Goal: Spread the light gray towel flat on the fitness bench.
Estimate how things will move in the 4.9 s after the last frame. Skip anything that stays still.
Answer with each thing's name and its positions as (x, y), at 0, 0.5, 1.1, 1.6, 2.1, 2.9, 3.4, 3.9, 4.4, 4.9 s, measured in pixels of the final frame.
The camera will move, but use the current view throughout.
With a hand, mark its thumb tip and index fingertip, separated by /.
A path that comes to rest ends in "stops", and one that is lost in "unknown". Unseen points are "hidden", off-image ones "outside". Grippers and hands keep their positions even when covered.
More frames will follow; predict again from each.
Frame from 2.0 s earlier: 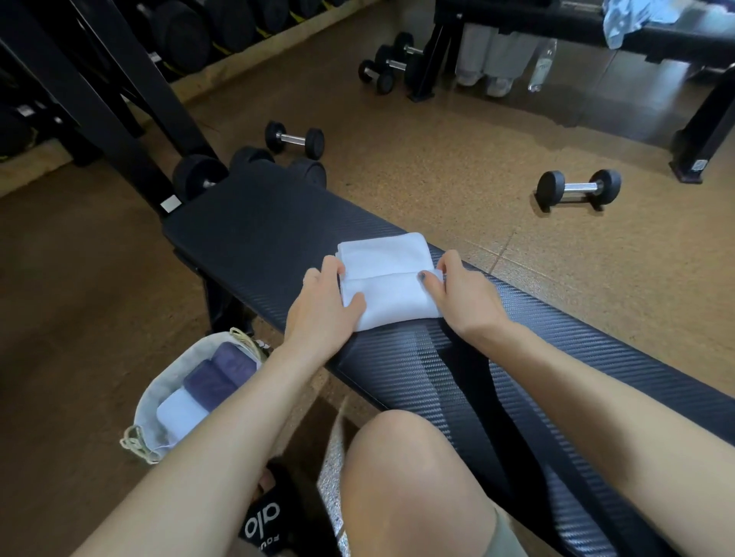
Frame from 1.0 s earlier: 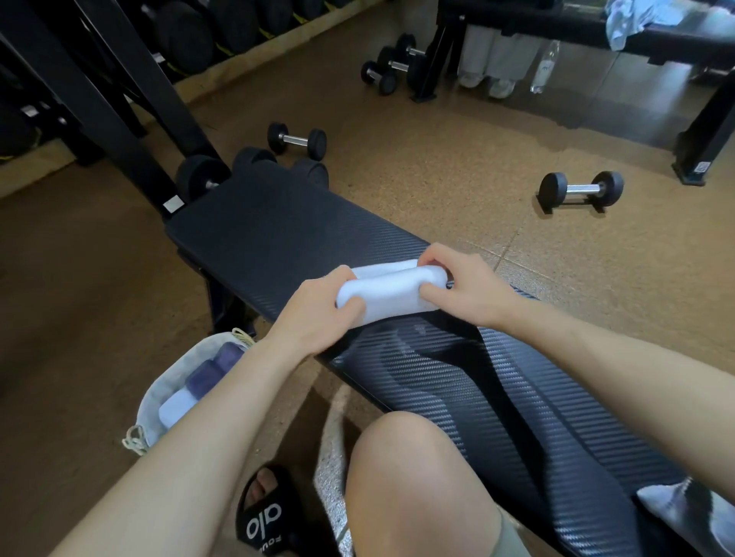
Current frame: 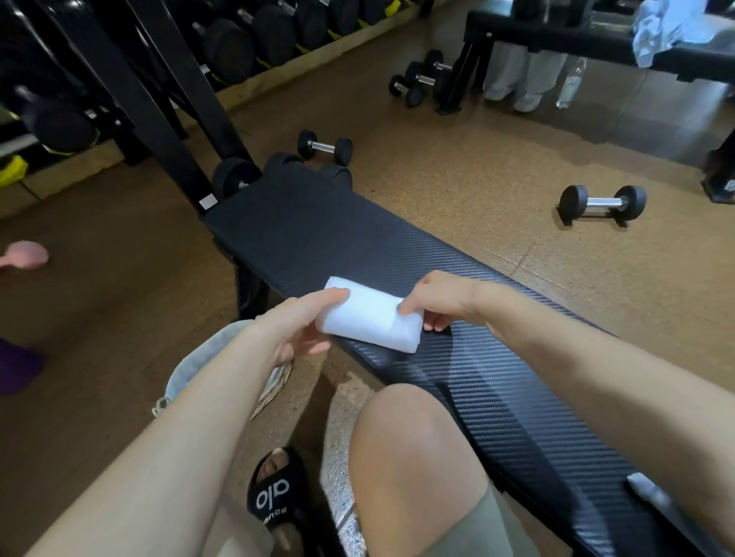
small folded pale towel: (371, 315) (309, 321) (183, 348) (239, 344) (241, 349) stops
light gray towel: (672, 511) (672, 511) (672, 511) (672, 511) (672, 511) (672, 511) (672, 511) (672, 511) (672, 511) outside
left hand: (349, 292)/(337, 306) (298, 305)/(283, 302) (169, 327)/(157, 320) (243, 370)/(221, 333) (259, 373)/(242, 345) (260, 370)/(250, 344) (262, 371)/(249, 341) (206, 337)/(210, 315) (567, 411)/(563, 369) (670, 485)/(673, 485)
right hand: (405, 312)/(415, 312) (346, 331)/(351, 336) (166, 357)/(187, 351) (238, 347)/(248, 343) (242, 351)/(254, 332) (245, 355)/(253, 328) (246, 356)/(252, 344) (229, 314)/(220, 306) (604, 391)/(614, 399) (711, 499)/(701, 479)

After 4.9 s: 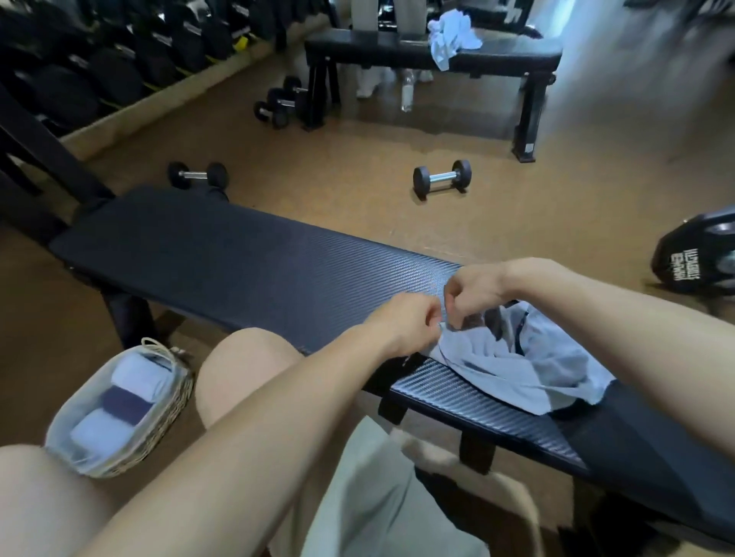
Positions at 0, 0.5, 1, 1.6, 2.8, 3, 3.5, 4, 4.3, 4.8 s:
light gray towel: (523, 358) (417, 312) (316, 276) (283, 246) (273, 286) (283, 291) (263, 274) (263, 280) (260, 278) (252, 278)
left hand: (435, 327)/(433, 325) (309, 222)/(312, 228) (248, 254)/(237, 242) (185, 199)/(203, 192) (164, 282)/(160, 260) (179, 278)/(156, 258) (141, 261)/(128, 261) (163, 264)/(147, 258) (148, 253)/(159, 262) (111, 285)/(109, 290)
right hand: (456, 326)/(458, 319) (341, 284)/(359, 244) (320, 208)/(315, 212) (256, 232)/(290, 222) (267, 247)/(272, 245) (252, 222)/(251, 211) (245, 195)/(240, 191) (207, 217)/(210, 208) (204, 218)/(208, 207) (200, 216)/(204, 203)

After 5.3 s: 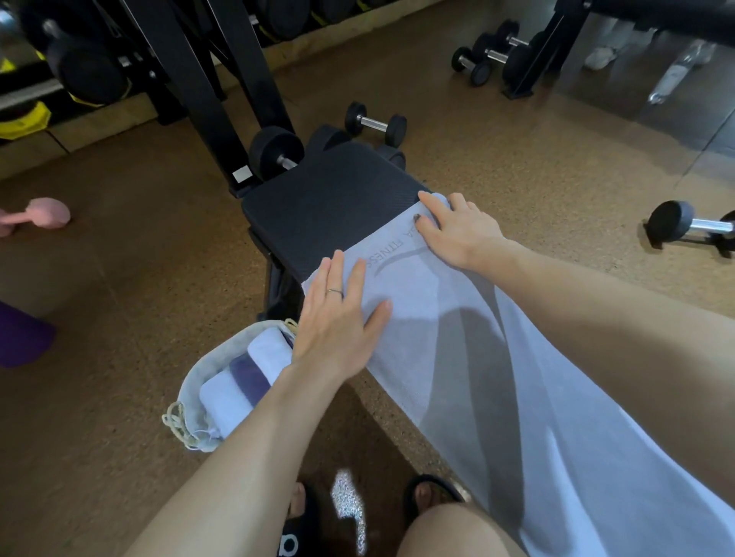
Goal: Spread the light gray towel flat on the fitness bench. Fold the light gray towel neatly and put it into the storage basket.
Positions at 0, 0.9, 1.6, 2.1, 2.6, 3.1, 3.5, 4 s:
light gray towel: (500, 373) (523, 381) (547, 386) (619, 408) (599, 457) (613, 469) (609, 465) (592, 451)
left hand: (383, 297)/(359, 257) (424, 319)/(404, 273) outside outside outside outside outside outside
right hand: (423, 213)/(425, 190) (627, 302)/(626, 291) outside outside outside outside outside outside

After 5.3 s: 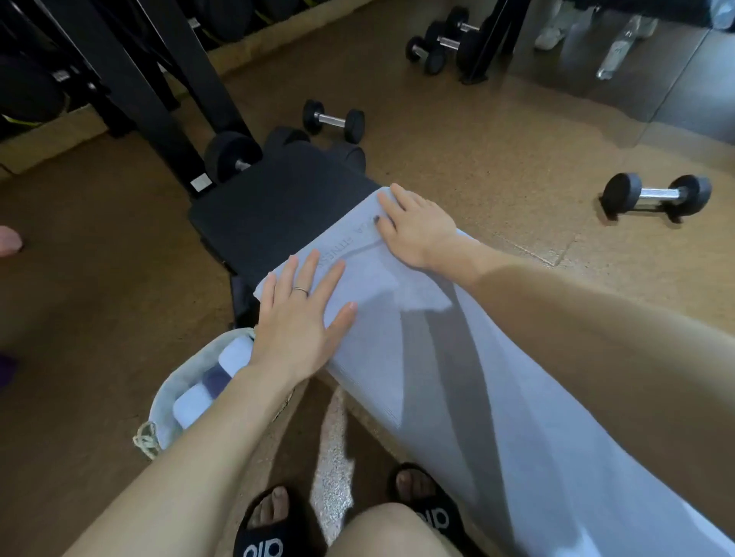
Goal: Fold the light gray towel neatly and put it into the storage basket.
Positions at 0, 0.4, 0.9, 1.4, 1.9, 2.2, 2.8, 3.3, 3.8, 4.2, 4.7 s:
light gray towel: (471, 379) (464, 373) (478, 387) (518, 381) (540, 414) (532, 412) (560, 440) (513, 374) (414, 303) stops
left hand: (351, 298)/(339, 259) (352, 301)/(339, 263) (354, 299)/(342, 259) (642, 519)/(605, 397) outside outside outside (444, 402)/(435, 402) (268, 283)/(263, 296) (269, 290)/(263, 305) (261, 284)/(259, 286)
right hand: (382, 216)/(384, 192) (376, 218)/(389, 207) (441, 225)/(447, 203) (714, 388)/(698, 383) (731, 423)/(712, 376) outside outside (662, 231)/(657, 216) (431, 160)/(422, 166) (418, 179)/(416, 183) (401, 186)/(397, 190)

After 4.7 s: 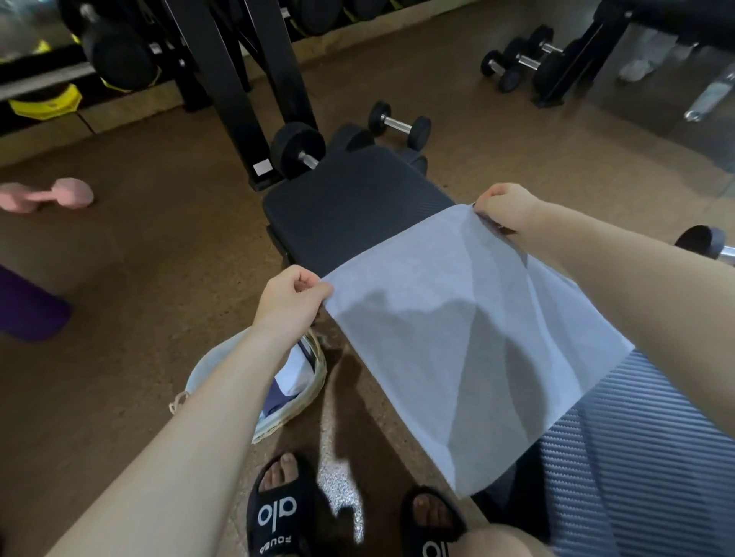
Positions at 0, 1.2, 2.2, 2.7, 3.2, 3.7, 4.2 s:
light gray towel: (471, 333) (451, 290) (436, 286) (450, 215) (544, 297) (509, 352) (502, 352)
left hand: (328, 284)/(325, 286) (275, 210)/(284, 204) (172, 160)/(175, 146) (229, 76)/(238, 64) (337, 290)/(348, 294) (330, 337)/(341, 340) (362, 348)/(356, 353)
right hand: (477, 206)/(472, 210) (631, 128)/(625, 117) (716, 119)/(689, 79) (661, 55)/(694, 19) (672, 433)/(672, 434) (612, 534)/(598, 529) (591, 522)/(601, 531)

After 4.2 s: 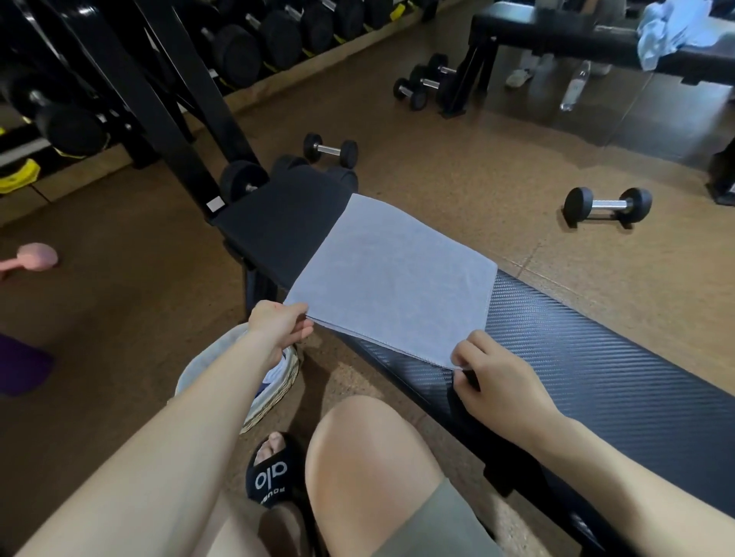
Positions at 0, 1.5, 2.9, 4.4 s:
left hand: (306, 306)/(304, 313) (326, 324)/(293, 301) (405, 332)/(384, 281) (407, 341)/(383, 283)
right hand: (463, 371)/(465, 371) (457, 384)/(447, 381) (402, 283)/(401, 257) (485, 255)/(488, 269)

